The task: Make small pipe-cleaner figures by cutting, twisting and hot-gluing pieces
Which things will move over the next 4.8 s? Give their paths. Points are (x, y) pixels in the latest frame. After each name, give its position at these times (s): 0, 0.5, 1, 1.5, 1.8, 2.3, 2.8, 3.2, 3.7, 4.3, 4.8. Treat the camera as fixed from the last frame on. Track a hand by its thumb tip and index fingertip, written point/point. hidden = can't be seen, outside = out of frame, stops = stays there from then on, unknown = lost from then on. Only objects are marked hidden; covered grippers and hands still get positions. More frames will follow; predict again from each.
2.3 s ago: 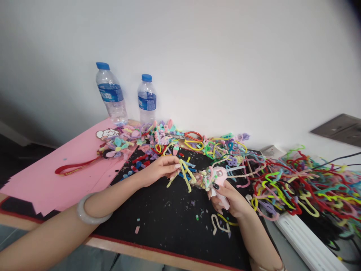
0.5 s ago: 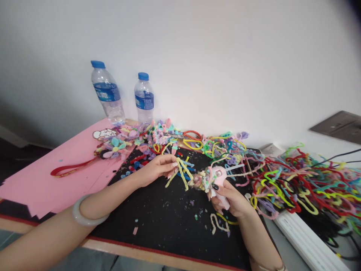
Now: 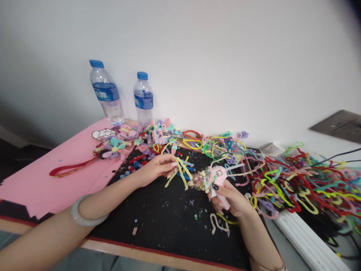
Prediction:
pink hot glue gun: (216, 178) (216, 179) (217, 179) (215, 180) (219, 177) (221, 167) (208, 170) stops
folded pale yellow pipe cleaner: (183, 171) (183, 170) (183, 170) (182, 169) (182, 165) (184, 162) (189, 179) (192, 196) (190, 201) stops
left hand: (178, 164)/(177, 168) (178, 164)/(176, 168) (178, 163)/(175, 167) (178, 163)/(175, 167) (176, 160)/(175, 164) (175, 158)/(174, 163) (181, 170)/(177, 176) (185, 184)/(180, 190) (186, 186)/(180, 194) stops
right hand: (216, 187)/(212, 191) (217, 187)/(213, 193) (217, 188)/(213, 193) (215, 189)/(211, 193) (218, 184)/(215, 186) (218, 173)/(217, 172) (220, 181)/(216, 165) (208, 182)/(206, 185) (195, 191)/(195, 199) (193, 193)/(194, 201) (193, 193)/(196, 202)

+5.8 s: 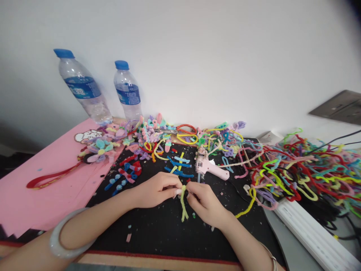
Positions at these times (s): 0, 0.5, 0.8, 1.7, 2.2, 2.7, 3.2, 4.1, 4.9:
folded pale yellow pipe cleaner: (183, 202) (182, 204) (184, 201) (183, 202) (182, 203) (183, 203) (182, 204) (181, 204) (186, 192)
right hand: (190, 194)/(196, 201) (189, 193)/(195, 200) (188, 189)/(190, 197) (187, 190)/(191, 199) (187, 191)/(190, 199) (187, 191)/(189, 200) (187, 192)/(187, 200) (186, 192)/(189, 200) (193, 184)/(197, 194)

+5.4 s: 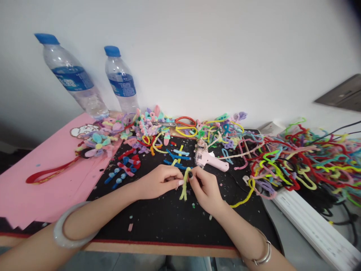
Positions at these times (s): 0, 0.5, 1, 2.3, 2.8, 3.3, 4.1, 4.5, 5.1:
folded pale yellow pipe cleaner: (185, 184) (185, 181) (184, 179) (183, 181) (182, 181) (187, 174) (184, 171) stops
left hand: (183, 182)/(178, 188) (183, 180)/(179, 186) (182, 178)/(178, 183) (181, 180)/(176, 185) (181, 179)/(176, 184) (184, 179)/(181, 184) (182, 176)/(179, 183) stops
right hand: (191, 176)/(195, 185) (191, 176)/(191, 183) (188, 180)/(186, 186) (187, 182)/(188, 188) (187, 182)/(188, 188) (191, 175)/(190, 182) (189, 177)/(188, 182) (188, 180)/(187, 187) (188, 182)/(186, 187)

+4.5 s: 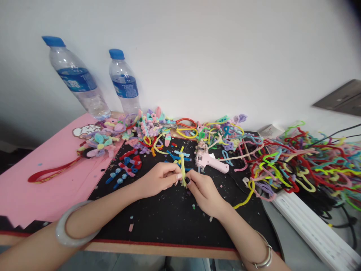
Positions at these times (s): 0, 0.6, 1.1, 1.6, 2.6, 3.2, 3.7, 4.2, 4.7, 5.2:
left hand: (183, 175)/(180, 182) (183, 175)/(180, 182) (184, 175)/(180, 182) (185, 178)/(181, 186) (183, 179)/(180, 188) (183, 180)/(179, 190) (184, 180)/(179, 191) (184, 179)/(180, 190) stops

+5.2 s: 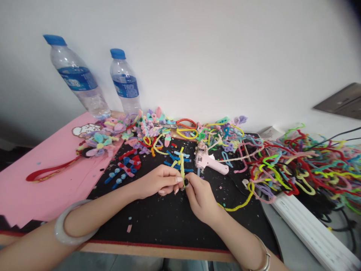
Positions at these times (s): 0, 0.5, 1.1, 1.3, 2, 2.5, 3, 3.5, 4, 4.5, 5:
folded pale yellow pipe cleaner: (182, 171) (182, 186) (185, 193) (181, 192) (178, 192) (184, 184) (186, 183) (185, 181) (192, 173) stops
left hand: (184, 179)/(180, 189) (178, 197)/(173, 204) (181, 192)/(179, 192) (184, 193)/(180, 190) (183, 186)/(183, 192) (185, 190)/(186, 185) (184, 188)/(184, 191) (184, 176)/(187, 180) (176, 163)/(169, 173) (176, 165)/(177, 170) (175, 159)/(174, 171)
right hand: (187, 185)/(184, 190) (196, 175)/(194, 183) (195, 177)/(199, 189) (190, 180)/(193, 191) (187, 182)/(187, 188) (194, 176)/(193, 183) (192, 175)/(195, 186) (199, 170)/(201, 182) (208, 165)/(210, 179) stops

